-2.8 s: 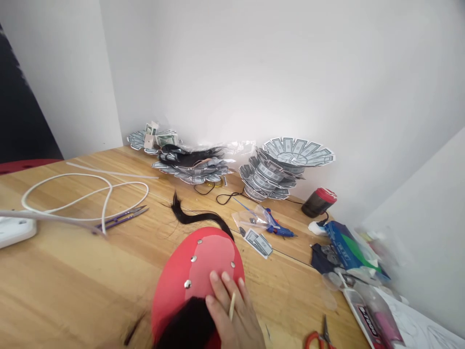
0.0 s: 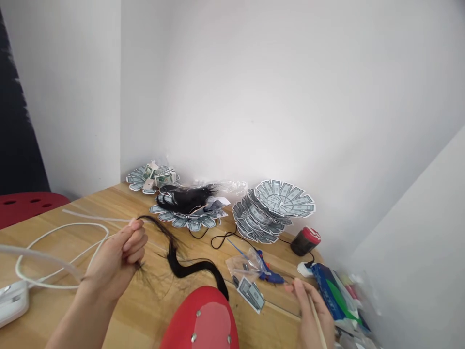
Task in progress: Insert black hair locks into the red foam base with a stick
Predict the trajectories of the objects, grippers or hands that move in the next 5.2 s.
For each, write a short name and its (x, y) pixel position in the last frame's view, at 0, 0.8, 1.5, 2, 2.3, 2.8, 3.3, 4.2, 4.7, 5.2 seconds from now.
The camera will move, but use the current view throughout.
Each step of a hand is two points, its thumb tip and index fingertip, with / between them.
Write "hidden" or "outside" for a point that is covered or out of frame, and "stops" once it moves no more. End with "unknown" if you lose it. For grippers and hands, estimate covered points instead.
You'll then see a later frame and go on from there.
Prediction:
wooden stick: (318, 322) (273, 335) outside outside outside outside (270, 336) outside (251, 336) outside
thin lock of black hair: (151, 221) (244, 293) (236, 294) (242, 289) (228, 272) (180, 226) (199, 238) (243, 295) (242, 295) (244, 302)
left hand: (148, 216)/(135, 232) (245, 289)/(233, 314) (234, 285)/(224, 306) (236, 278)/(220, 299) (218, 255)/(205, 278) (170, 222)/(164, 234) (205, 235)/(196, 244) (238, 285)/(229, 306) (243, 288)/(237, 306) (250, 293)/(240, 304)
right hand: (294, 278)/(292, 285) (255, 294)/(251, 306) (249, 299)/(245, 273) (271, 291)/(264, 312) (276, 288)/(271, 308) (291, 278)/(283, 288) (259, 287)/(255, 307) (271, 288)/(264, 299) (237, 301)/(232, 294) (256, 295)/(250, 319)

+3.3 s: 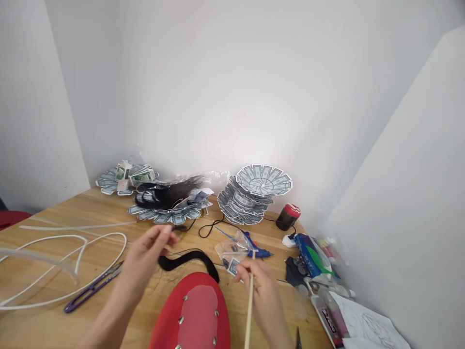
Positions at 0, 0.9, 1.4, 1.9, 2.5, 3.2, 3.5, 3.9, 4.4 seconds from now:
wooden stick: (250, 302) (254, 314) (233, 307) (260, 318) (293, 313) (274, 288) (254, 305) (249, 307) (254, 310)
thin lock of black hair: (174, 230) (224, 273) (223, 274) (223, 279) (202, 250) (113, 219) (162, 226) (231, 267) (227, 273)
left hand: (179, 225)/(174, 236) (218, 265)/(212, 286) (222, 267)/(218, 284) (226, 270)/(221, 282) (183, 237)/(172, 257) (94, 217)/(97, 229) (164, 221)/(165, 234) (232, 261)/(225, 282) (220, 264)/(213, 284)
right hand: (238, 263)/(237, 281) (248, 262)/(245, 273) (219, 279)/(214, 274) (233, 271)/(230, 292) (251, 262)/(247, 282) (268, 252)/(269, 270) (244, 262)/(246, 282) (240, 265)/(237, 284) (241, 273)/(236, 259)

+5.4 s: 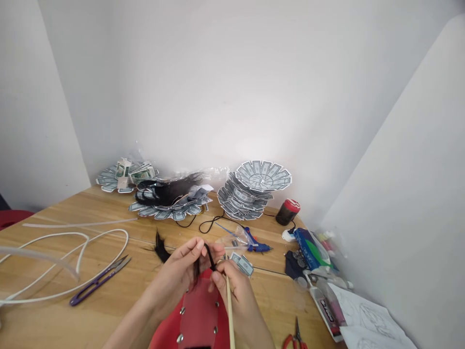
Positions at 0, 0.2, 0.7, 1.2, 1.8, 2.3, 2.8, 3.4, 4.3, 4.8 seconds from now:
wooden stick: (230, 312) (227, 313) (237, 315) (248, 319) (265, 336) outside outside outside outside outside
thin lock of black hair: (208, 252) (206, 252) (219, 260) (228, 271) (190, 277) (152, 307) (122, 331) outside outside outside
left hand: (210, 240)/(203, 256) (205, 236)/(199, 251) (221, 256)/(224, 265) (224, 271)/(221, 292) (174, 283)/(188, 287) (138, 307)/(153, 307) (119, 333)/outside outside unknown
right hand: (213, 269)/(211, 289) (208, 272)/(204, 286) (217, 264)/(214, 261) (230, 265)/(225, 268) (242, 273)/(230, 270) outside/(195, 342) outside outside outside unknown

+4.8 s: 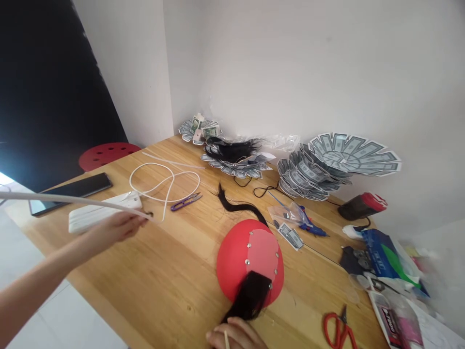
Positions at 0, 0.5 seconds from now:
wooden stick: (256, 311) (308, 306)
left hand: (149, 224)/(148, 224) (226, 256)/(241, 269)

